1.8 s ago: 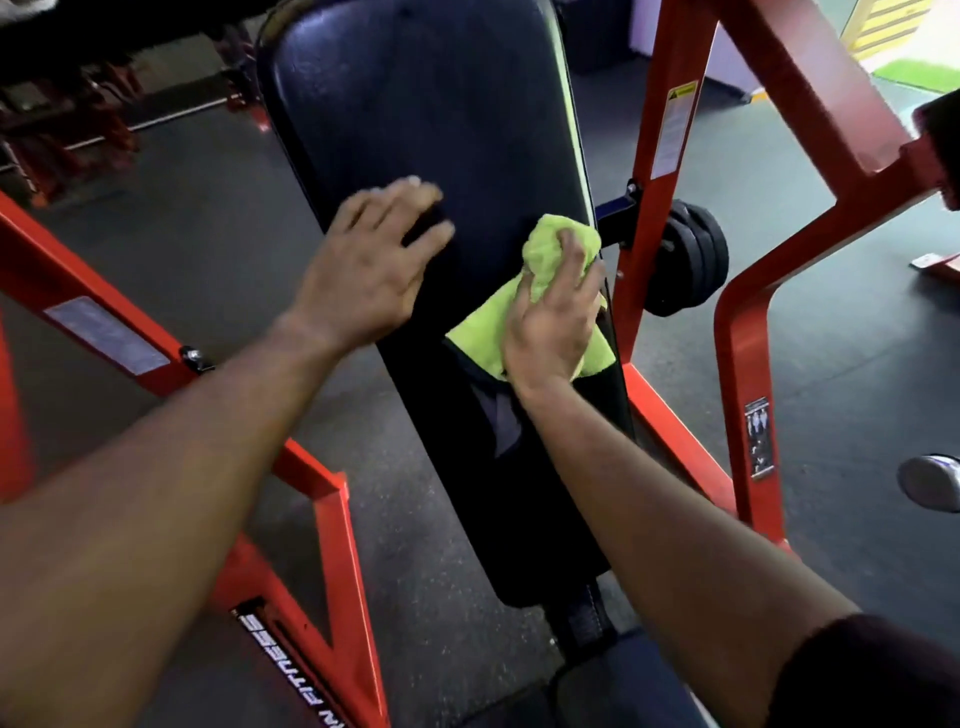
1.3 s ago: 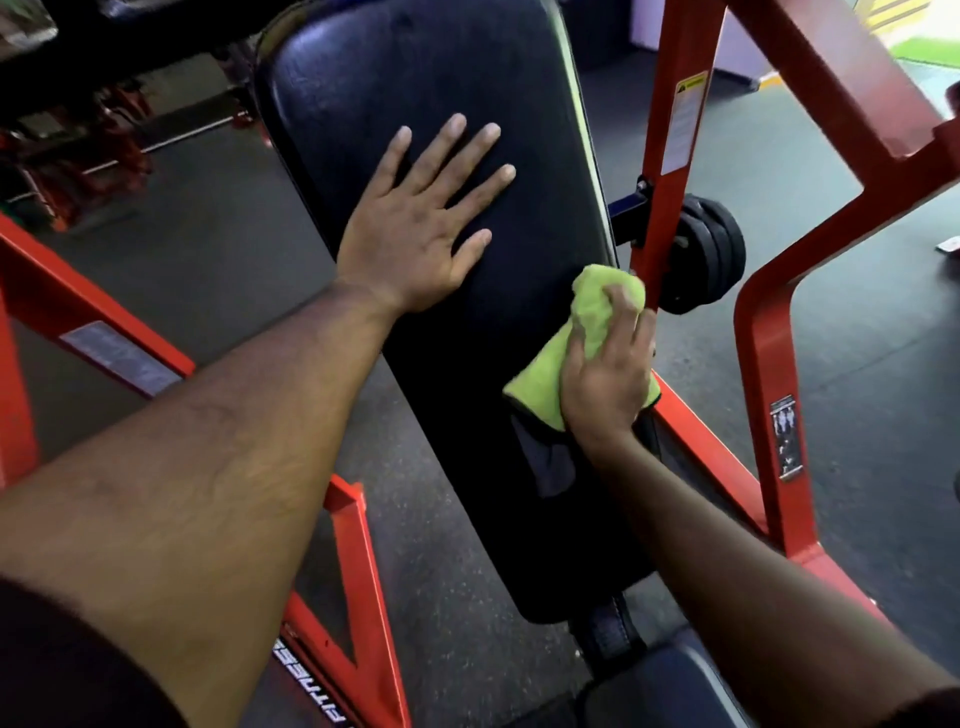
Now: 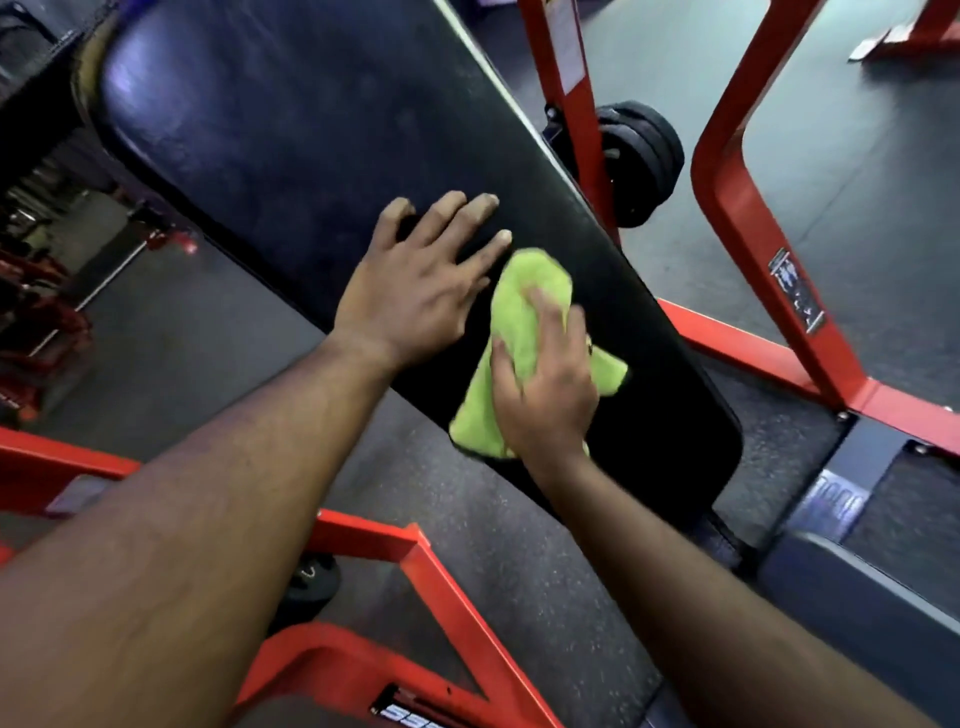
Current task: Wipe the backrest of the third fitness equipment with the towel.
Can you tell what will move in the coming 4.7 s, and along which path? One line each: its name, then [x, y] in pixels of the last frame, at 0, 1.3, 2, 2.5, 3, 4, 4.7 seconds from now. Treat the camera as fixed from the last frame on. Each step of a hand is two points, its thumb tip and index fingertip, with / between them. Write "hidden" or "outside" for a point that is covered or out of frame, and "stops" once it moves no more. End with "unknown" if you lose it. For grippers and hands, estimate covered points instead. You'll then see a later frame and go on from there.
green and dark grey towel: [525, 353] [600, 428] [621, 343] [627, 388] [638, 425] [660, 458] [671, 439]
left hand: [482, 276]/[494, 226] [516, 321]/[529, 274] [511, 308]/[533, 267] [537, 375]/[556, 291] [579, 385]/[602, 329] [613, 405]/[627, 344] [630, 414]/[647, 371]
right hand: [496, 345]/[523, 294] [595, 390]/[630, 356] [628, 305]/[670, 280] [635, 339]/[672, 316] [653, 398]/[683, 378] [675, 427]/[708, 402] [659, 435]/[691, 407]

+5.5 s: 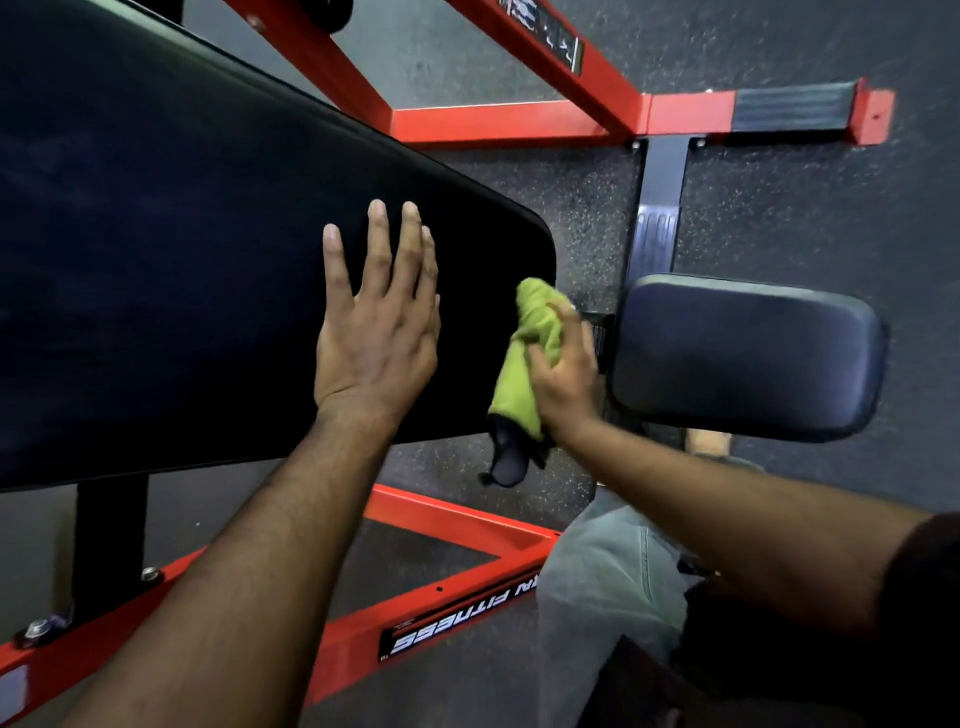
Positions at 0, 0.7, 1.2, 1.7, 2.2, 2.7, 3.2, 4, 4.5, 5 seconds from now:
green and dark grey towel: [525, 368] [529, 356] [538, 366] [509, 324] [535, 272] [494, 421] [513, 402] [384, 428] [516, 378] [562, 329]
left hand: [433, 292]/[419, 218] [456, 294]/[449, 226] [468, 291]/[463, 221] [476, 289]/[473, 221] [484, 288]/[484, 222] [486, 288]/[494, 227] [494, 291]/[493, 247] [331, 303]/[355, 288] [474, 340]/[476, 287] [516, 331]/[518, 267]
right hand: [534, 330]/[549, 295] [553, 313]/[572, 292] [539, 346]/[556, 307] [509, 319]/[516, 270] [539, 243]/[546, 218] [510, 397]/[538, 363] [524, 364]/[543, 342] [387, 435]/[386, 366] [541, 326]/[556, 304] [565, 277]/[548, 290]

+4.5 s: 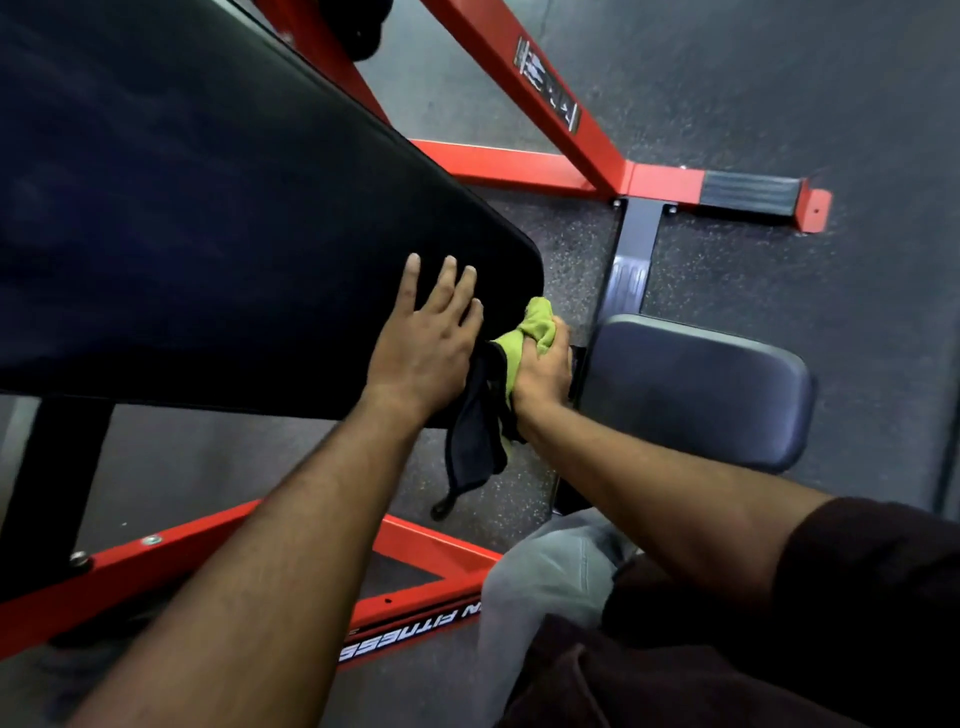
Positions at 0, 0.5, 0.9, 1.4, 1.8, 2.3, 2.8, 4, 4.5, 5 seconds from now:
green and dark grey towel: [498, 383] [543, 344] [528, 371] [531, 250] [434, 154] [399, 145] [293, 75] outside hidden hidden
left hand: [469, 337]/[476, 291] [505, 337]/[513, 281] [505, 332]/[516, 275] [485, 325]/[487, 251] [368, 229]/[319, 113] [338, 190]/[267, 68] [156, 100]/outside outside unknown
right hand: [526, 337]/[541, 321] [550, 299]/[534, 308] [543, 329]/[518, 338] [513, 212]/[509, 204] [415, 86]/[416, 81] [367, 59]/[362, 62] outside unknown

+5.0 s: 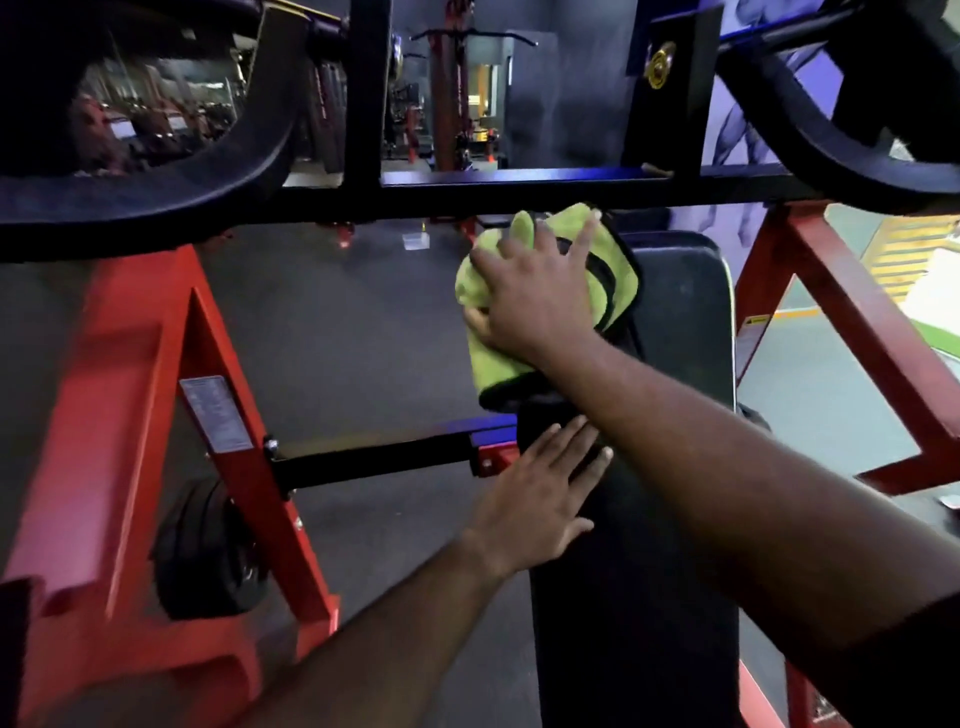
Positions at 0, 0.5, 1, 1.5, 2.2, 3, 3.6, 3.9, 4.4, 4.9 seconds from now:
green and dark grey towel: [547, 300] [549, 320] [555, 331] [526, 362] [535, 559] outside outside outside outside outside
left hand: [585, 532]/[593, 455] [524, 469]/[526, 463] [555, 249]/[503, 253] [546, 337]/[513, 337] [548, 549]/[526, 546] [553, 727]/[536, 726] unknown
right hand: [470, 300]/[487, 266] [486, 364]/[482, 333] [626, 299]/[625, 241] [553, 415]/[571, 349] [572, 590]/[574, 545] outside outside outside outside outside

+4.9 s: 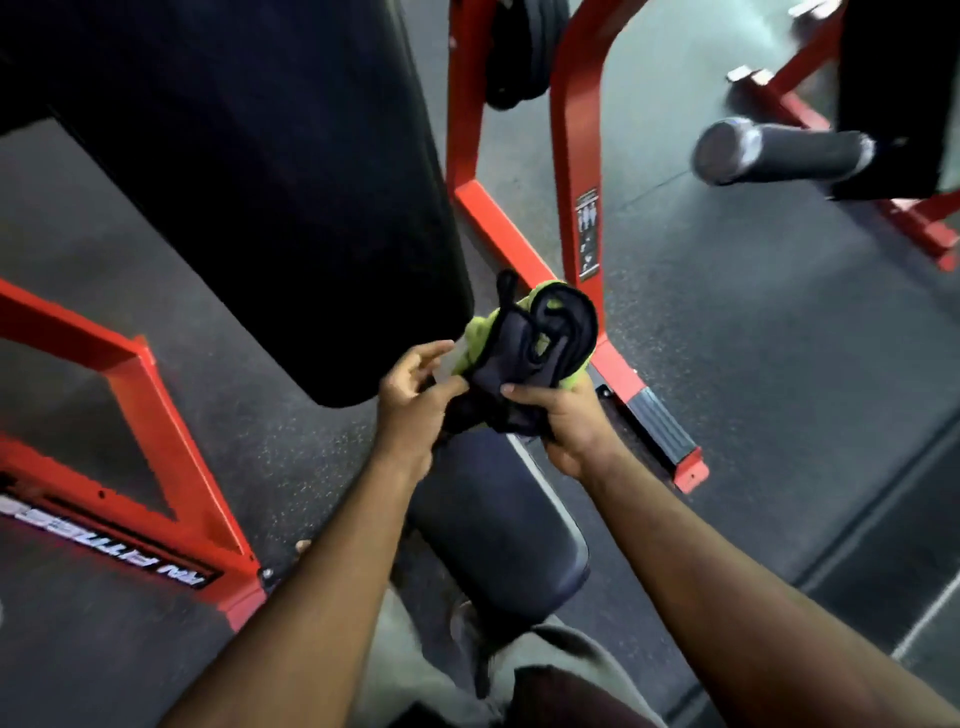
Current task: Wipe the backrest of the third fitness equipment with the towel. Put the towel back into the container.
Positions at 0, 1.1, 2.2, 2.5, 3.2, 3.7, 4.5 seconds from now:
green and dark grey towel: [525, 353] outside outside outside outside outside outside
left hand: [470, 382]/[462, 346] outside outside outside outside outside outside
right hand: [506, 401]/[515, 353] outside outside outside outside outside outside

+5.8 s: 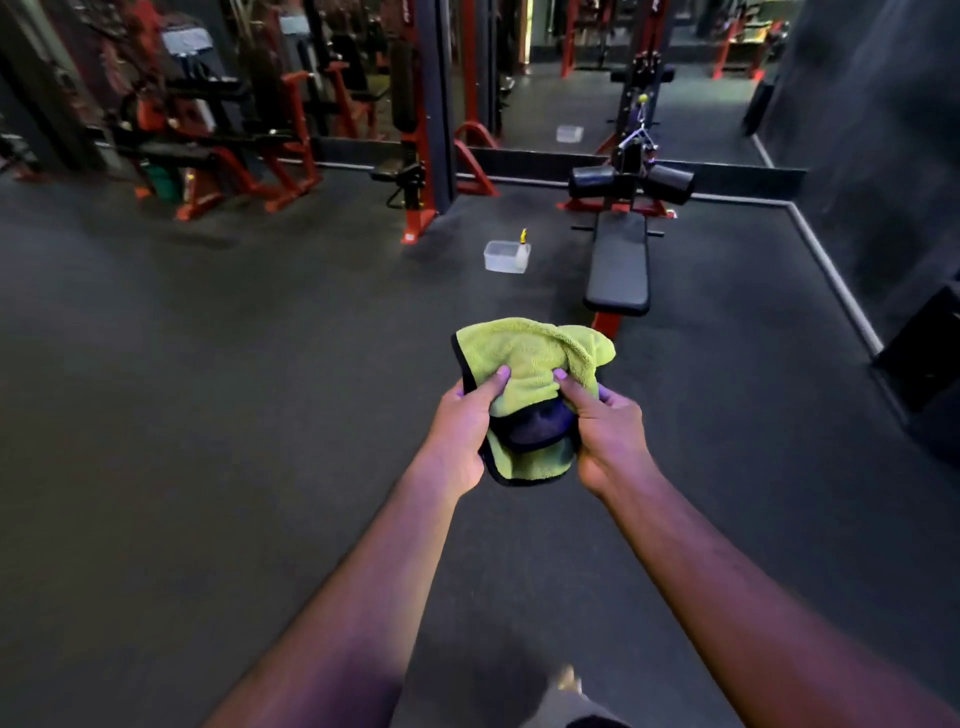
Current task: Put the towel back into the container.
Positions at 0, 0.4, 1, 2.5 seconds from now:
green and dark grey towel: [528, 393] [522, 244] [490, 167] [503, 207]
left hand: [513, 365]/[513, 368] [516, 228]/[509, 233] [487, 159]/[481, 160] [498, 209]/[497, 212]
right hand: [550, 369]/[554, 372] [532, 229]/[535, 233] [497, 159]/[500, 164] [507, 204]/[511, 205]

